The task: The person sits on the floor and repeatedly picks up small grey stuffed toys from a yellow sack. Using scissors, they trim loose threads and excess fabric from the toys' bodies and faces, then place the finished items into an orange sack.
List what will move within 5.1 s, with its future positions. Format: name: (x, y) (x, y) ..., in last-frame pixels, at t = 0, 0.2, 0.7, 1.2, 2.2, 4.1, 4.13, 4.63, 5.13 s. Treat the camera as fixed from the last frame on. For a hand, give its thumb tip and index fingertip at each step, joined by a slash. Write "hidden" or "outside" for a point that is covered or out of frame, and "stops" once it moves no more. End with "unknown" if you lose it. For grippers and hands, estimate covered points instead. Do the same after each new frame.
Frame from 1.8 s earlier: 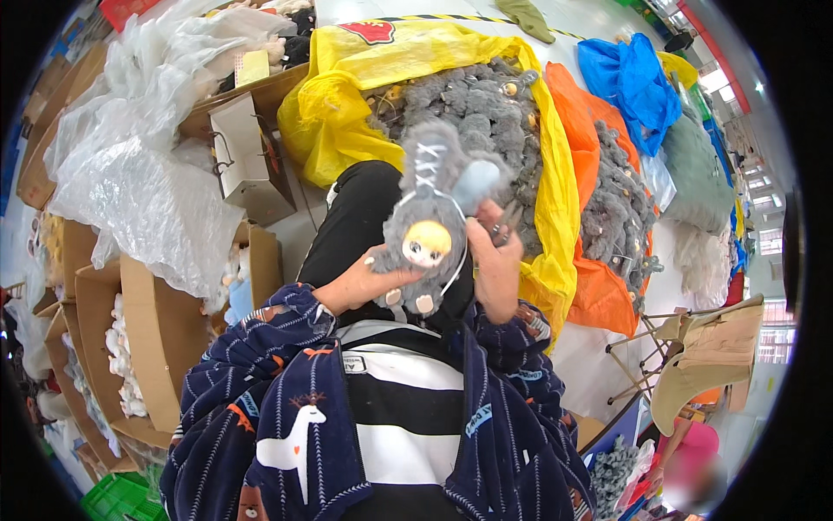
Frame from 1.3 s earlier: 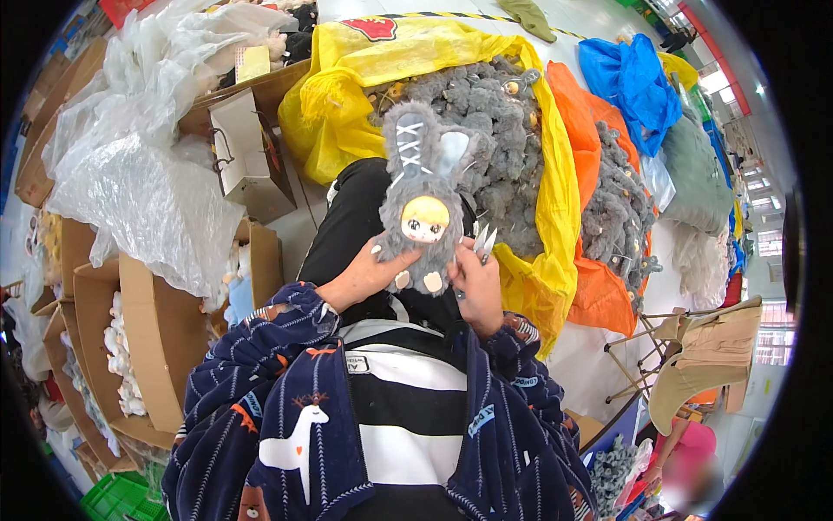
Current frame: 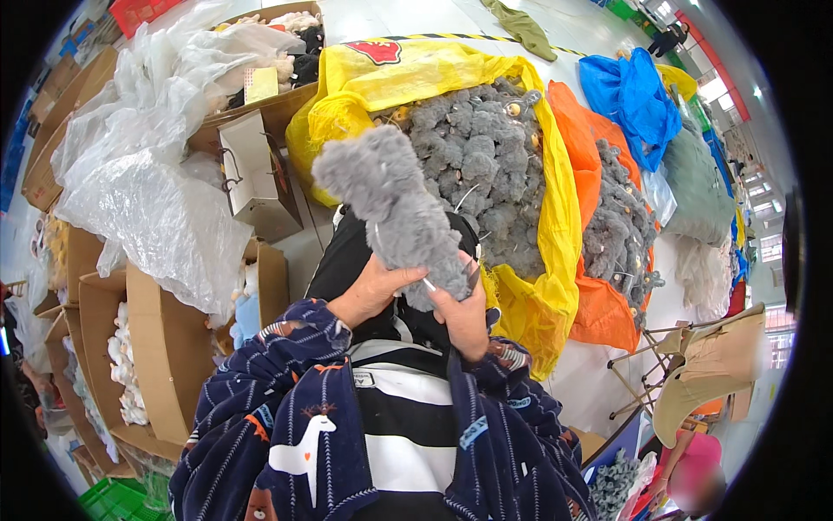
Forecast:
grey plush bunny doll: hidden hidden hidden hidden (472, 216) (405, 270) (405, 268) (418, 274) (439, 273)
small metal thread scissors: (471, 270) (470, 271) (471, 279) (485, 273) (522, 256) hidden hidden hidden hidden
left hand: (419, 268)/(420, 228) (423, 266)/(417, 229) (393, 219)/(391, 204) (424, 227)/(435, 223) (468, 249)/(481, 219) (394, 253)/(389, 248) (394, 254)/(389, 249) (401, 279)/(406, 257) (429, 272)/(430, 254)
right hand: (434, 287)/(453, 256) (428, 290)/(452, 260) (444, 287)/(454, 261) (530, 234)/(527, 238) (499, 239)/(509, 229) (408, 309)/(419, 272) (408, 310)/(419, 272) (421, 310)/(427, 273) (457, 258)/(455, 249)

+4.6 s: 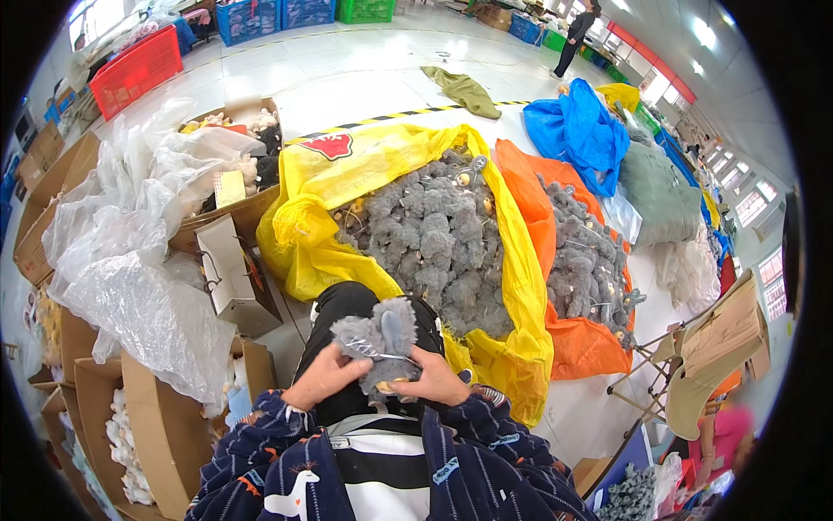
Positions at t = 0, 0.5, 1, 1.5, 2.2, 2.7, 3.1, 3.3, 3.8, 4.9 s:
grey plush bunny doll: (384, 354) (403, 351) (411, 348) (402, 334) (391, 324) (385, 311) (381, 305) (384, 304) (394, 300) (394, 303)
small metal thread scissors: hidden hidden hidden (422, 363) (446, 349) (428, 362) (439, 350) stops
left hand: (368, 362)/(370, 342) (392, 351)/(393, 335) (407, 384)/(411, 361) (397, 377)/(401, 354) (395, 362)/(398, 343) (386, 356)/(389, 335) (373, 359)/(389, 328) (370, 362)/(386, 324) (376, 353)/(389, 317) (374, 367)/(388, 321)
right hand: (392, 385)/(393, 352) (416, 335)/(414, 327) (442, 320)/(438, 319) (406, 369)/(413, 326) (425, 350)/(422, 348) (406, 365)/(409, 356) (426, 348)/(424, 346) stops

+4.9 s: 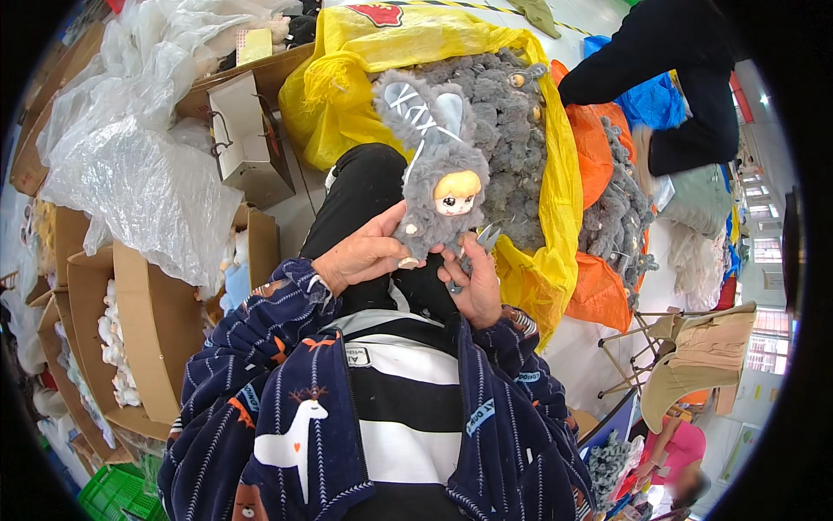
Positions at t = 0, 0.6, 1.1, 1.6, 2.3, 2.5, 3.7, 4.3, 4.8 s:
grey plush bunny doll: (442, 182) (446, 183) (427, 201) (433, 203) (434, 199) (434, 198) (433, 200) (434, 202) (428, 188)
small metal thread scissors: (480, 244) (469, 252) (449, 265) (464, 256) (441, 238) (448, 244) hidden (455, 264) (450, 286)
left hand: (408, 254)/(431, 203) (426, 235)/(422, 212) (394, 220)/(391, 214) (410, 235)/(409, 230) (407, 234)/(406, 226) (406, 237)/(406, 231) (407, 240)/(403, 242) (403, 230)/(402, 225) (440, 226)/(451, 219)
right hand: (470, 241)/(461, 242) (465, 239)/(456, 240) (448, 246)/(442, 250) (445, 255)/(445, 250) (426, 233)/(428, 234) (431, 241)/(441, 223) (423, 248)/(430, 233) (438, 264)/(444, 256) (447, 279)/(450, 267)

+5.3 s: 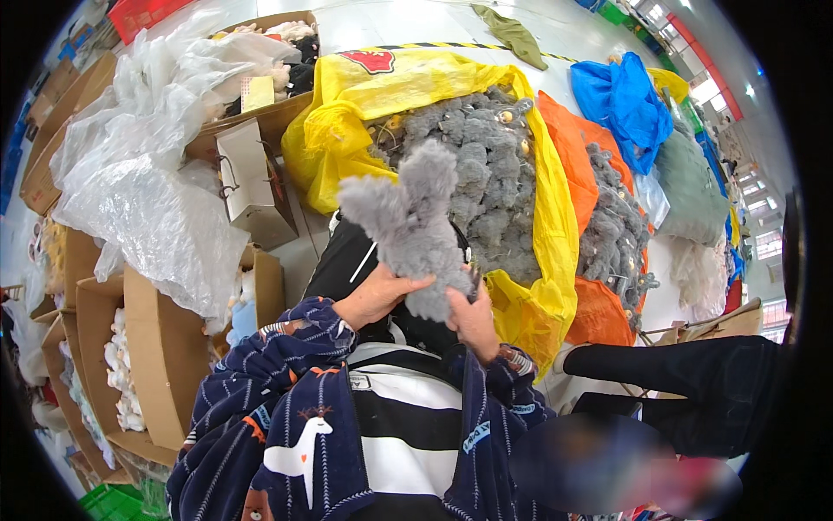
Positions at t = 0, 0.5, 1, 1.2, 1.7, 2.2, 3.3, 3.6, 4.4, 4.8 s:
grey plush bunny doll: (416, 237) (430, 227) (370, 237) (376, 247) (392, 241) (414, 228) hidden hidden hidden hidden
grey plush bunny doll: hidden hidden hidden hidden hidden hidden hidden hidden (440, 199) (428, 267)
small metal thread scissors: (472, 287) (480, 292) (439, 285) (439, 288) (448, 282) (465, 275) (507, 207) (502, 215) (485, 245) (472, 265)
left hand: (424, 276)/(430, 249) (430, 275)/(435, 245) (369, 249)/(368, 223) (365, 245)/(365, 222) (373, 227)/(381, 217) (394, 227)/(399, 213) (430, 215)/(438, 216) (440, 232)/(446, 233) (438, 216)/(456, 211) (434, 292)/(440, 261)
right hand: (447, 290)/(456, 267) (456, 294)/(464, 268) (415, 302)/(423, 270) (418, 305)/(424, 276) (429, 297)/(426, 275) (449, 281)/(442, 268) (500, 201)/(503, 196) (470, 184)/(468, 167) (482, 244)/(473, 245) (485, 268)/(471, 264)

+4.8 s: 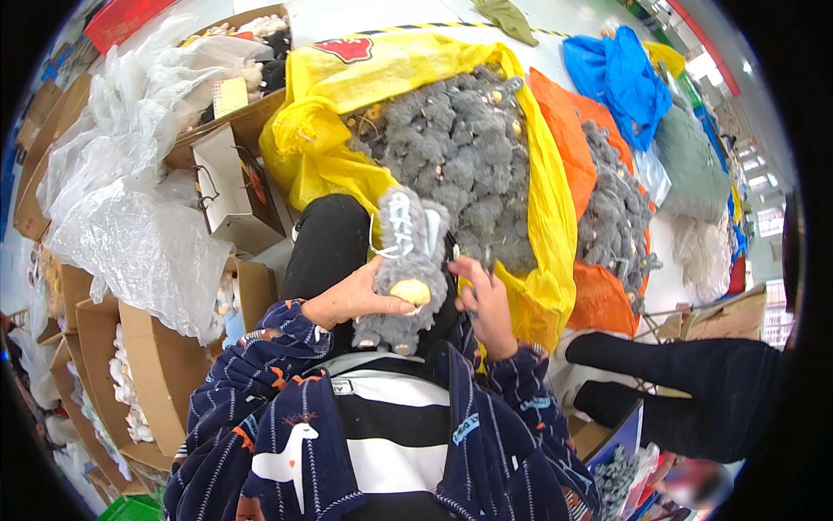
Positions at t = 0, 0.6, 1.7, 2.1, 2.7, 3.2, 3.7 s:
grey plush bunny doll: (407, 274) (406, 282) (427, 264) (412, 248) (405, 237) (384, 222) (387, 232)
small metal thread scissors: (458, 264) (455, 260) (487, 264) (462, 275) (460, 281) (429, 317) (448, 285)
left hand: (414, 301)/(421, 265) (405, 268)/(414, 259) (412, 300)/(418, 279) (410, 290)/(416, 269) (405, 293)/(409, 273) (395, 251)/(403, 224) (402, 264)/(401, 245)
right hand: (471, 269)/(458, 262) (420, 263)/(425, 242) (465, 256)/(464, 255) (445, 277)/(445, 268) (440, 281)/(438, 284) (425, 303)/(419, 297) (416, 291)/(430, 265)

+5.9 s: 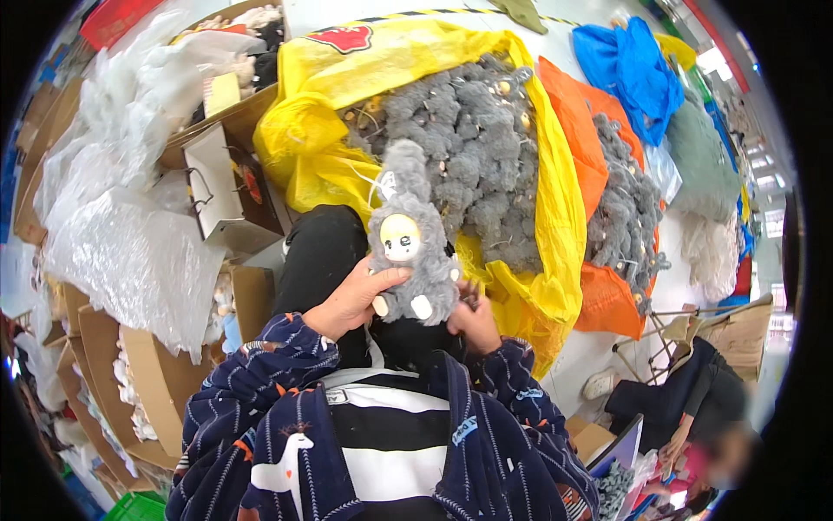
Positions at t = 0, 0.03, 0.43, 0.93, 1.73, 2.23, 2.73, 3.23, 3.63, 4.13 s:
grey plush bunny doll: (409, 241) (408, 243) (410, 295) (409, 303) (417, 271) (409, 256) (402, 259) (419, 224) (392, 258) (405, 269)
small metal thread scissors: (470, 294) (474, 291) hidden hidden (470, 292) (465, 303) (455, 315) (462, 319) (479, 308) (471, 300)
left hand: (403, 269)/(416, 252) (404, 275)/(413, 251) (410, 301)/(412, 272) (400, 296)/(406, 274) (412, 313)/(413, 283) (399, 315)/(414, 281) (403, 321)/(406, 316) (393, 293)/(396, 260) (396, 285)/(404, 252) (384, 264)/(402, 260)
right hand: (451, 302)/(449, 281) (455, 295)/(452, 280) (428, 272)/(427, 264) (466, 268)/(450, 266) (456, 287)/(445, 288) (445, 302)/(446, 299) (433, 315)/(437, 305) (439, 313)/(444, 308) (454, 311)/(455, 291) (450, 303)/(446, 290)

